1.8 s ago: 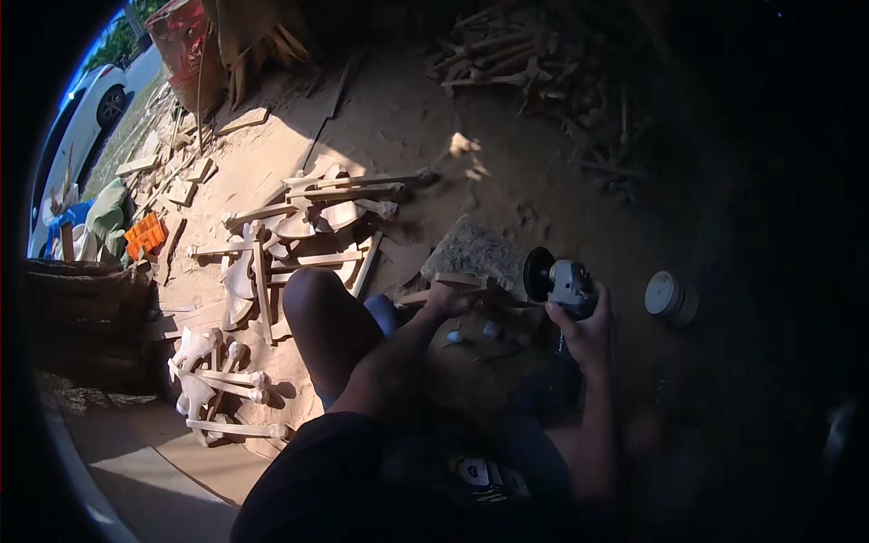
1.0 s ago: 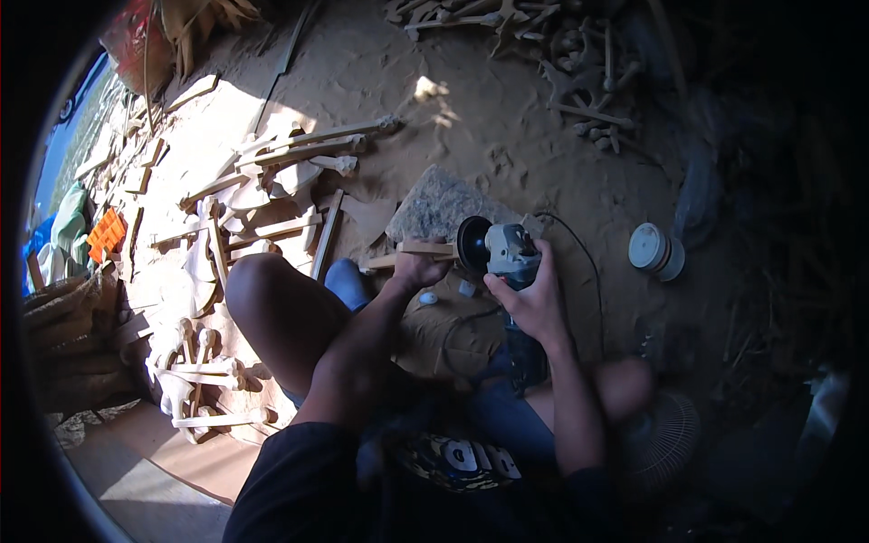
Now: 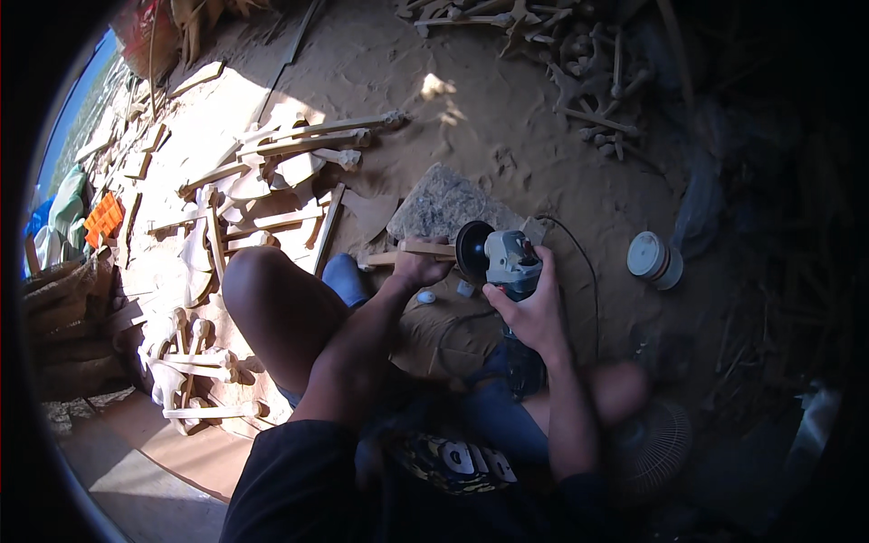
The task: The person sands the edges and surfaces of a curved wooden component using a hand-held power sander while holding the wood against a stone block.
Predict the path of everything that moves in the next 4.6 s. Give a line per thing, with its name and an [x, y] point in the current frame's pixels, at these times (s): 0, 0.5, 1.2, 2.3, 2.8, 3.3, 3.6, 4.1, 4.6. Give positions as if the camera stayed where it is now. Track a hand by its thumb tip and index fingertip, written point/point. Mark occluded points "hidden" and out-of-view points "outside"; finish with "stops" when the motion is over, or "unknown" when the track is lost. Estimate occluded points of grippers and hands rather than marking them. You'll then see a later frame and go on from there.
angle grinder with sanding disc: [512, 267] [515, 270] [587, 281] [535, 279] stops
wooden double-bladed axe: [413, 252] [416, 253] [383, 213] [385, 232] stops
left hand: [452, 257]/[443, 254] [454, 256]/[446, 253] [451, 225]/[450, 218] [454, 247]/[445, 232] stops
right hand: [489, 290]/[528, 246] [493, 292]/[533, 250] [568, 289]/[609, 247] [516, 289]/[556, 243] [514, 287]/[556, 239] [514, 287]/[553, 238] [514, 288]/[553, 240] [516, 291]/[555, 243] [514, 296]/[553, 248]

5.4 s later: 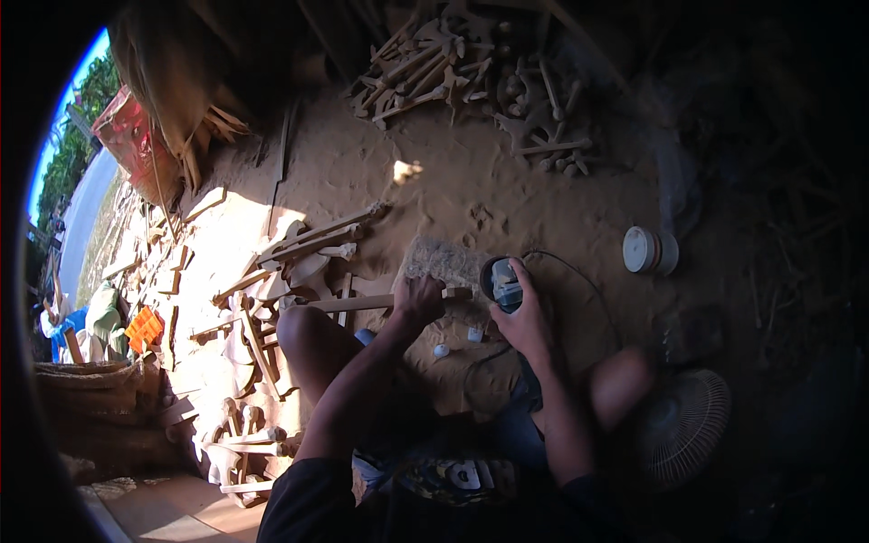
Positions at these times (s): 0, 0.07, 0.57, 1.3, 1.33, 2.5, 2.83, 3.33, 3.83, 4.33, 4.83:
angle grinder with sanding disc: [508, 291] [518, 287] [596, 290] [484, 299] [484, 300] [476, 275] [479, 295] [577, 284] [583, 286] [551, 295] [489, 311]
wooden double-bladed axe: [383, 301] [384, 296] [446, 298] [452, 336] [452, 337] [456, 334] [454, 335] [418, 265] [420, 273] [400, 235] [393, 243]
left hand: [436, 299]/[437, 294] [435, 294]/[436, 289] [453, 259]/[446, 261] [462, 326]/[459, 325] [462, 327]/[459, 324] [464, 331]/[460, 320] [463, 333]/[458, 318] [423, 264]/[432, 248] [419, 269]/[422, 261] [405, 223]/[393, 208] [400, 224]/[400, 231]
right hand: [493, 309]/[511, 262] [501, 302]/[522, 256] [591, 278]/[622, 248] [475, 315]/[492, 268] [472, 316]/[489, 268] [463, 287]/[482, 238] [469, 309]/[485, 259] [555, 293]/[586, 252] [567, 295]/[600, 259] [534, 303]/[565, 258] [476, 327]/[493, 277]

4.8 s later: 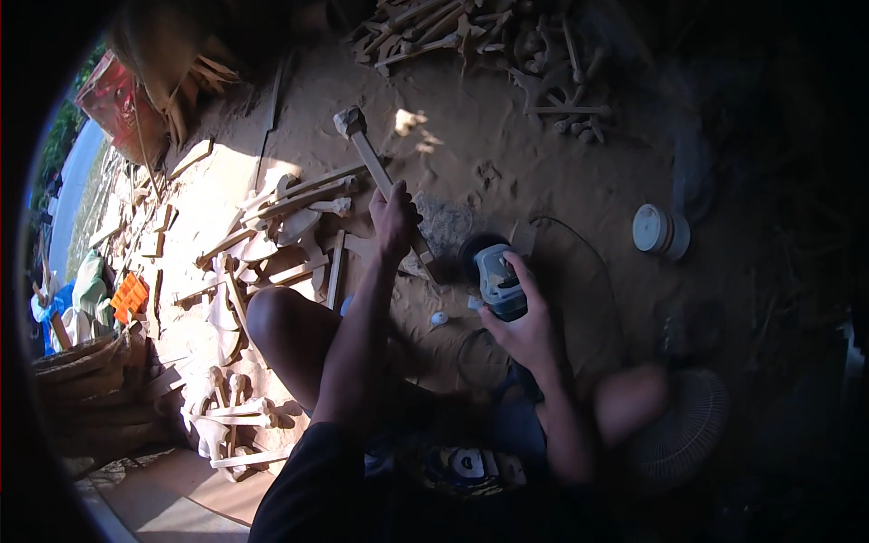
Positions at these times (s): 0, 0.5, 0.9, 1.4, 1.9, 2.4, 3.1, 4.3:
angle grinder with sanding disc: [504, 292] [484, 296] [477, 285] [482, 303] [478, 301] [469, 279] [488, 301] [603, 274]
wooden double-bladed axe: [392, 202] [397, 203] [394, 204] [392, 205] [394, 207] [398, 205] [395, 207] [451, 185]
left hand: [402, 180]/[400, 189] [405, 181]/[404, 191] [404, 184]/[403, 194] [399, 186]/[397, 195] [402, 187]/[399, 195] [409, 186]/[405, 197] [404, 184]/[399, 194] [439, 192]/[449, 177]
right hand: [487, 309]/[511, 252] [473, 319]/[490, 262] [464, 307]/[481, 248] [473, 326]/[484, 267] [468, 325]/[480, 267] [460, 302]/[470, 243] [479, 324]/[494, 264] [592, 274]/[624, 245]

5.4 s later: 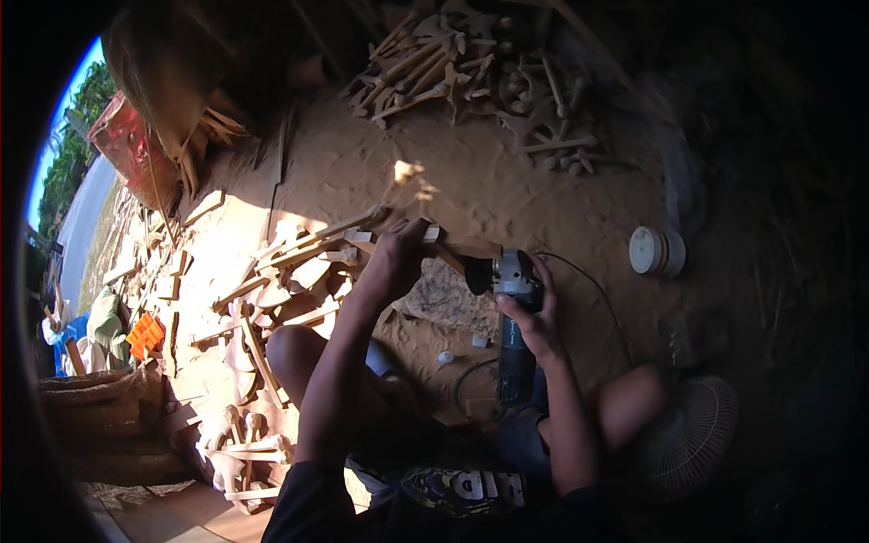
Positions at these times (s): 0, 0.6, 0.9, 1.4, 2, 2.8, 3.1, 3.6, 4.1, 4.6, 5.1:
angle grinder with sanding disc: [516, 296] [521, 296] [501, 284] [499, 286] [523, 301] [511, 289] [523, 296] [506, 287] [521, 300] [556, 290] [572, 295]
wooden double-bladed axe: [429, 247] [429, 247] [429, 245] [425, 242] [434, 249] [425, 251] [430, 251] [430, 246] [433, 248] [434, 244] [420, 276]
left hand: [425, 250]/[431, 235] [413, 246]/[414, 231] [415, 244]/[417, 228] [416, 244]/[412, 231] [409, 244]/[410, 234] [403, 244]/[404, 233] [404, 245]/[403, 233] [404, 244]/[407, 227] [405, 244]/[406, 227] [418, 242]/[396, 203] [389, 253]/[376, 247]
right hand: [502, 299]/[526, 256] [509, 293]/[532, 265] [487, 289]/[510, 242] [487, 294]/[506, 244] [508, 297]/[532, 275] [497, 288]/[519, 258] [508, 295]/[531, 269] [492, 286]/[515, 252] [504, 301]/[528, 274] [536, 292]/[569, 264] [553, 301]/[587, 270]

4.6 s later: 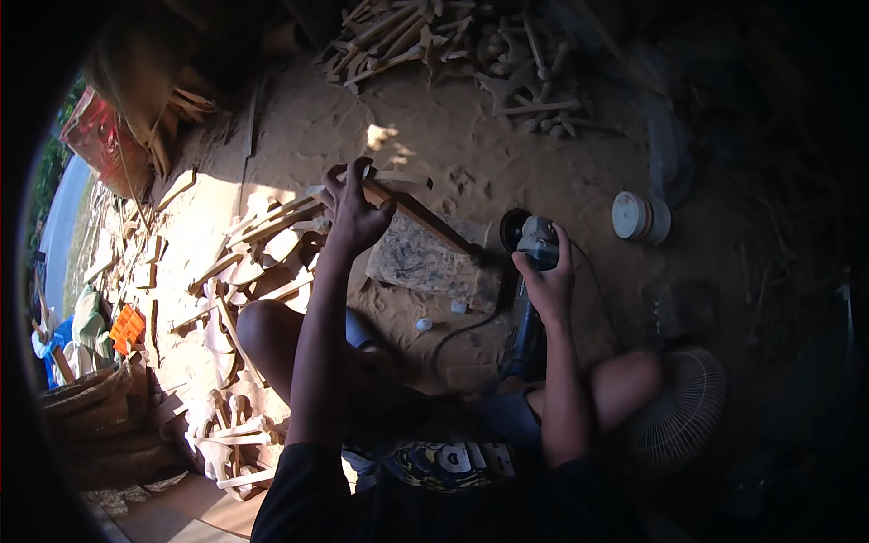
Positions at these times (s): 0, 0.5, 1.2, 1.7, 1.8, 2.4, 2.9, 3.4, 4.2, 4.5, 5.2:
angle grinder with sanding disc: [536, 252] [553, 258] [501, 284] [487, 283] [488, 283] [487, 284] [498, 283] [489, 292] [529, 285] [539, 287] [497, 294]
wooden double-bladed axe: [405, 206] [393, 242] [378, 228] [397, 218] [399, 217] [401, 217] [400, 224] [387, 256] [364, 212] [365, 237] [365, 241]
left hand: [387, 205]/[363, 164] [359, 219]/[346, 214] [373, 199]/[369, 205] [408, 197]/[401, 197] [411, 197]/[403, 198] [418, 198]/[410, 198] [408, 204]/[404, 210] [381, 237]/[385, 247] [362, 197]/[368, 202] [372, 221]/[378, 230] [368, 231]/[374, 237]
right hand: [515, 255]/[550, 225] [534, 264]/[569, 232] [483, 292]/[514, 260] [469, 291]/[497, 258] [470, 292]/[497, 259] [472, 292]/[498, 258] [480, 291]/[507, 258] [475, 302]/[499, 266] [510, 293]/[545, 261] [519, 292]/[555, 261] [477, 304]/[504, 266]

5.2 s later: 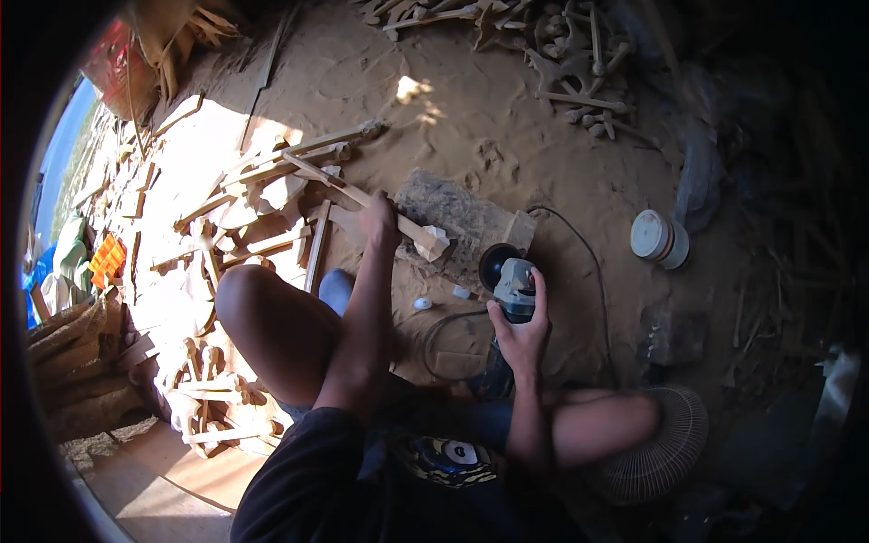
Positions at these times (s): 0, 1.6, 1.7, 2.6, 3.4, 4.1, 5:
angle grinder with sanding disc: [515, 297] [491, 305] [491, 306] [507, 309] [460, 292] [458, 289] [469, 285]
wooden double-bladed axe: [372, 205] [380, 179] [379, 179] [351, 174] [348, 206] [356, 203] [369, 199]
left hand: [377, 194]/[383, 202] [410, 187]/[400, 189] [409, 187]/[399, 189] [374, 167]/[365, 177] [361, 196]/[371, 208] [372, 193]/[379, 201] [385, 194]/[391, 203]
right hand: [491, 304]/[528, 269] [468, 317]/[513, 269] [467, 318]/[512, 269] [484, 317]/[530, 277] [443, 303]/[473, 264] [442, 301]/[473, 259] [452, 293]/[487, 256]

